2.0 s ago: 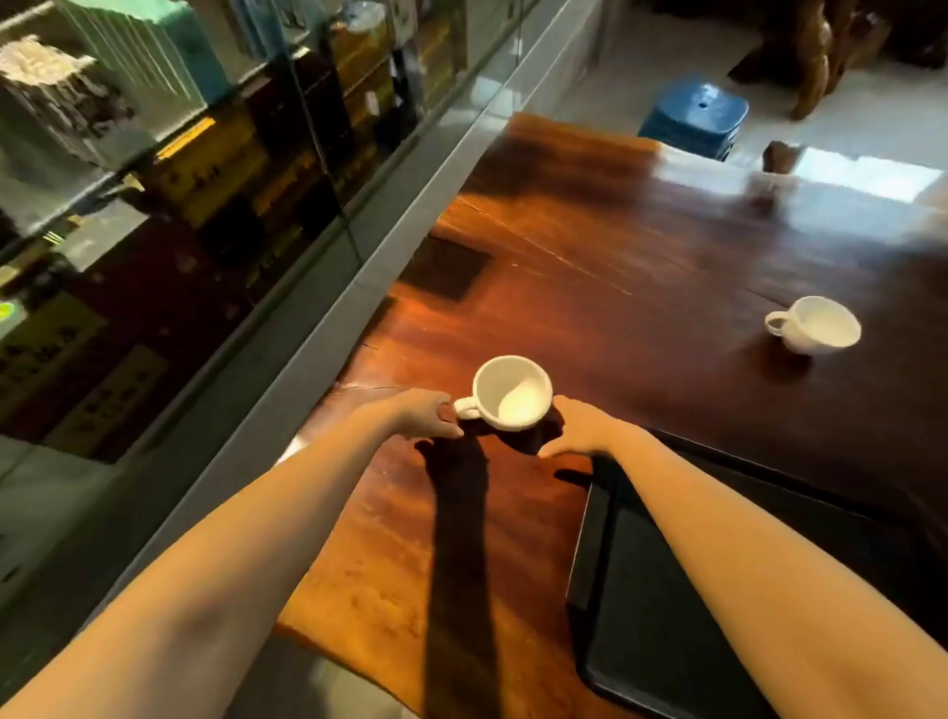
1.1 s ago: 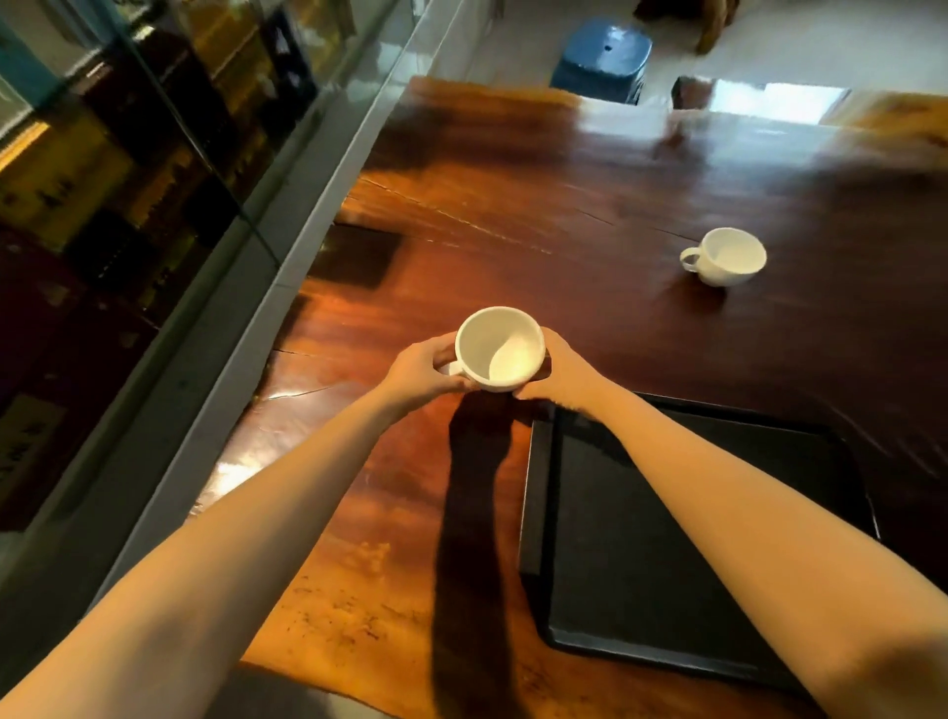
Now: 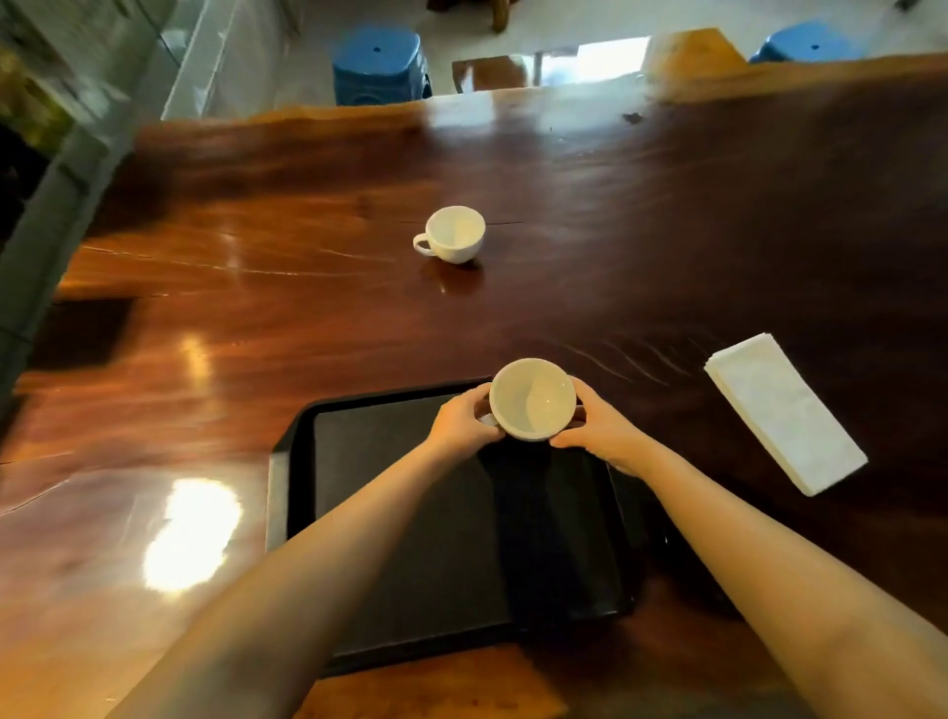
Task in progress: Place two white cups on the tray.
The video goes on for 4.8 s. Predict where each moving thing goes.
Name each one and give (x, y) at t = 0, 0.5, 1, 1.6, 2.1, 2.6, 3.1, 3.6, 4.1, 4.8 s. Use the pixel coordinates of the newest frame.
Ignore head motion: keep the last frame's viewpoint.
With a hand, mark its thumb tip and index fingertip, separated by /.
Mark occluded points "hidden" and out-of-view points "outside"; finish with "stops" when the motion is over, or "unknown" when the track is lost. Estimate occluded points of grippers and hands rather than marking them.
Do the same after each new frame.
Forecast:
smaller white cup: (455, 234) (455, 234) (455, 234) (455, 234) (455, 232) (453, 240) (437, 221) (385, 187) (361, 357) (371, 428)
left hand: (505, 432)/(507, 386) (513, 435)/(511, 388) (464, 382)/(459, 363) (421, 285)/(414, 287) (428, 258)/(424, 235) (443, 267)/(434, 233) (427, 253)/(421, 215) (364, 235)/(360, 178) (354, 398)/(336, 350) (352, 470)/(347, 419)
right hand: (550, 443)/(550, 379) (560, 444)/(557, 383) (593, 383)/(569, 362) (532, 288)/(516, 277) (480, 252)/(467, 226) (458, 271)/(461, 226) (447, 261)/(440, 210) (407, 240)/(395, 163) (385, 402)/(376, 330) (391, 468)/(380, 397)

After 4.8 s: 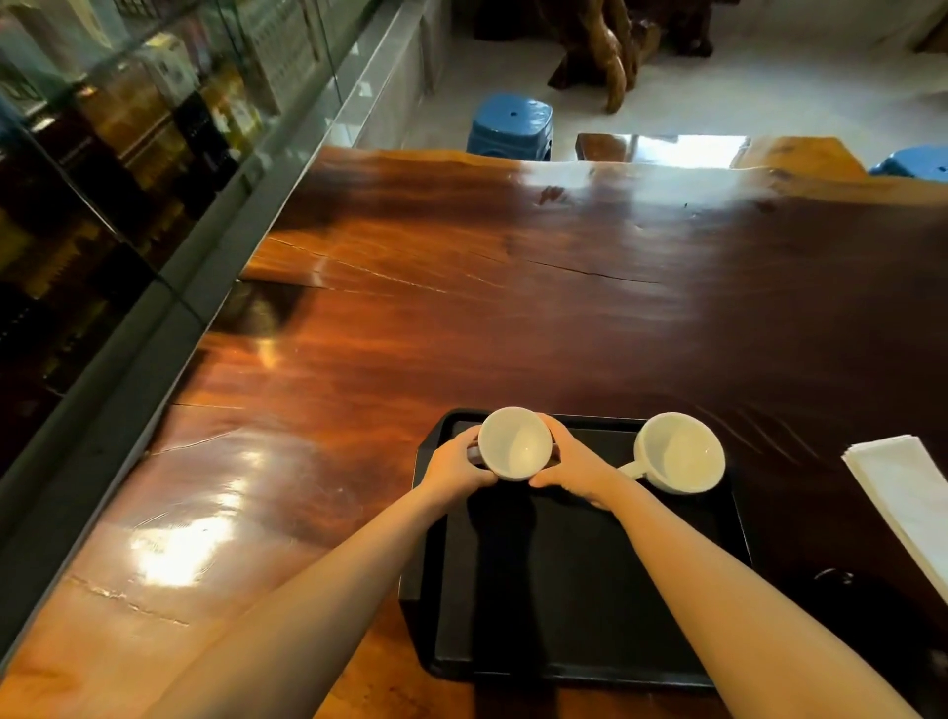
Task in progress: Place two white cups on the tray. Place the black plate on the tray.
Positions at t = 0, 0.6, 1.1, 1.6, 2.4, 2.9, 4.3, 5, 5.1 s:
black plate: (867, 630) (867, 630) (867, 630) (867, 630) (863, 645) (861, 641) (515, 563) stops
left hand: (497, 478)/(493, 429) (476, 444)/(475, 406) (604, 415)/(609, 397) (857, 577)/(843, 565) (837, 598)/(818, 570) (825, 602)/(817, 570) (464, 570)/(460, 529) (459, 512)/(465, 502) (482, 514)/(482, 511)
right hand: (530, 485)/(525, 416) (559, 472)/(567, 424) (688, 483)/(678, 456) outside/(929, 617) (947, 662)/(929, 624) outside/(923, 631) (578, 556)/(562, 548) (594, 550)/(580, 540) (613, 552)/(599, 543)

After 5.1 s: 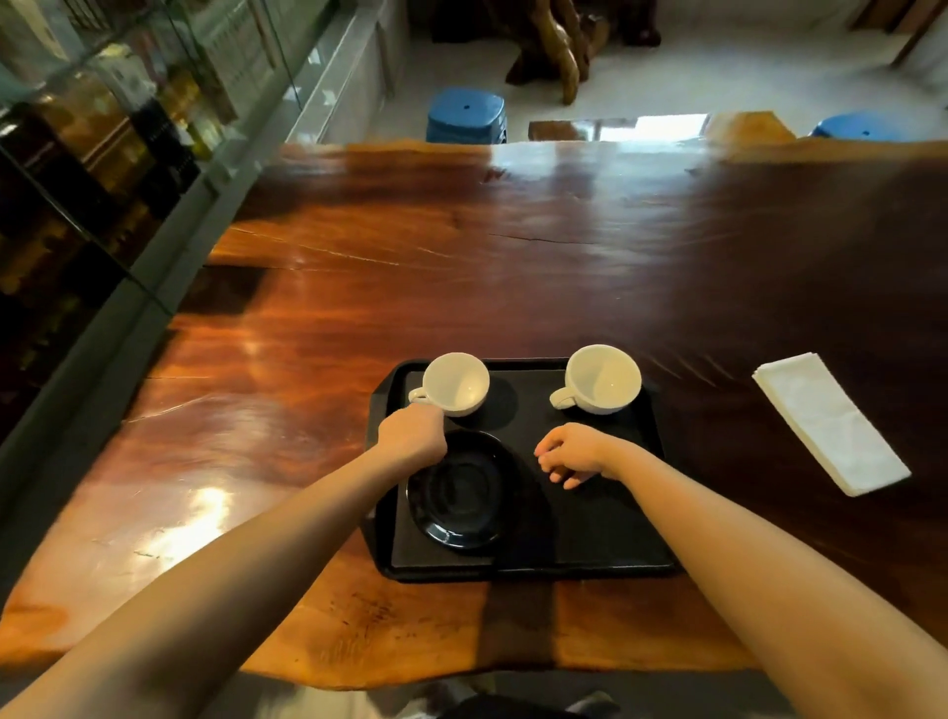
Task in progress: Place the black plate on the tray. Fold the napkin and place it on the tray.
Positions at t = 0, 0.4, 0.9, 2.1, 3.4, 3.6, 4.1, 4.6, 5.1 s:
white napkin: (831, 422) (831, 422) (831, 422) (801, 444) (816, 411) (805, 411) (798, 408) (792, 407) (806, 407)
left hand: (428, 437)/(430, 438) (616, 421)/(605, 427) (814, 416)/(791, 397) (800, 469)/(753, 446) (822, 430)/(819, 424) (796, 402)/(784, 396) (786, 390)/(761, 382) (794, 392)/(777, 364) (809, 387)/(785, 355)
right hand: (546, 462)/(536, 458) (690, 447)/(676, 441) (878, 443)/(861, 422) (780, 413)/(755, 381) (849, 448)/(834, 434) (841, 418)/(835, 415) (845, 401)/(849, 392) (801, 403)/(795, 370) (817, 425)/(812, 372)

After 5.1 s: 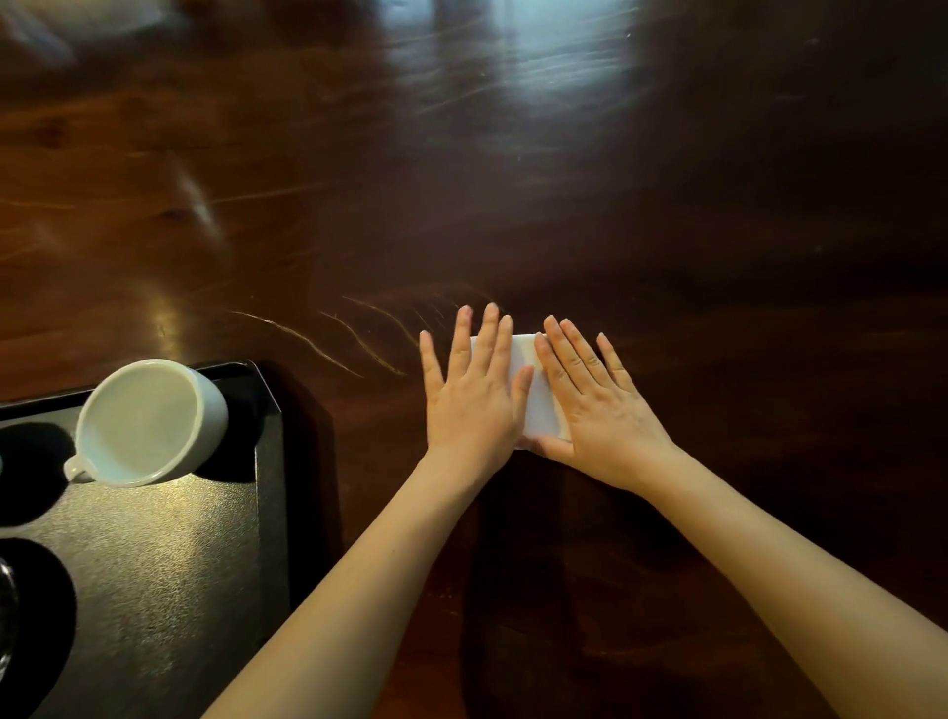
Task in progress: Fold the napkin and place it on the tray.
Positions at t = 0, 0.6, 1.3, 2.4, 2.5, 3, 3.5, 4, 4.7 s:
white napkin: (533, 390) (537, 393) (540, 378) (435, 426) (398, 451) (207, 559) (63, 629) (94, 617) (111, 640)
left hand: (528, 362)/(506, 307) (531, 354)/(525, 300) (515, 370)/(519, 350) (477, 418)/(459, 370) (497, 456)/(464, 387) (122, 537)/(192, 515) outside/(46, 607) (86, 629)/(60, 572) (9, 611)/outside
right hand: (521, 435)/(543, 331) (549, 449)/(552, 381) (569, 339)/(567, 342) (476, 384)/(435, 413) (487, 370)/(433, 411) (248, 459)/(251, 448) (153, 546)/(167, 574) (160, 578)/(205, 552) (166, 534)/(215, 458)

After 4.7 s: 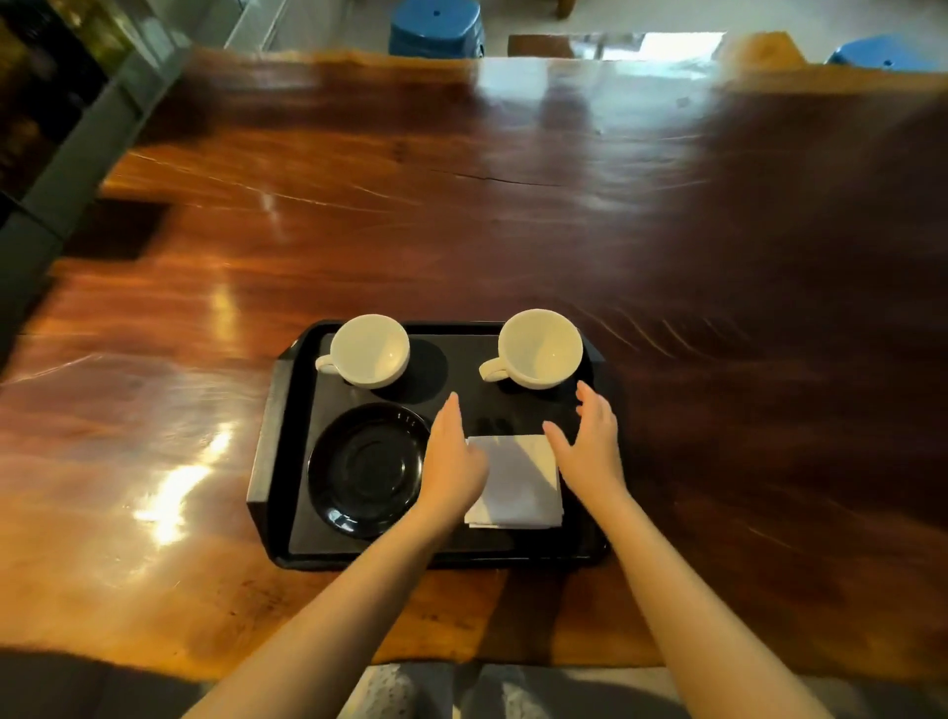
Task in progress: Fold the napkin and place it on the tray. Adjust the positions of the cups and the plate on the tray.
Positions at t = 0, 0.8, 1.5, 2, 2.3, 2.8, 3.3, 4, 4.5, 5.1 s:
larger white cup: (539, 348) (518, 347) (519, 347) (519, 347) (519, 347) (519, 347) (519, 347) (519, 347) (518, 345) (511, 343)
white napkin: (515, 482) (515, 482) (510, 466) stops
left hand: (471, 444)/(450, 388) (474, 373)/(446, 335) (496, 509)/(464, 455) (439, 451)/(407, 397) (327, 390)/(296, 353) (347, 374)/(322, 337) (309, 455)/(324, 422) (345, 386)/(318, 318) (376, 382)/(363, 322) (344, 391)/(325, 345)
right hand: (548, 421)/(580, 379) (508, 388)/(563, 338) (545, 477)/(553, 442) (517, 450)/(525, 409) (394, 406)/(418, 347) (372, 380)/(409, 329) (440, 439)/(442, 436) (498, 407)/(553, 373) (497, 382)/(553, 341) (513, 395)/(551, 364)

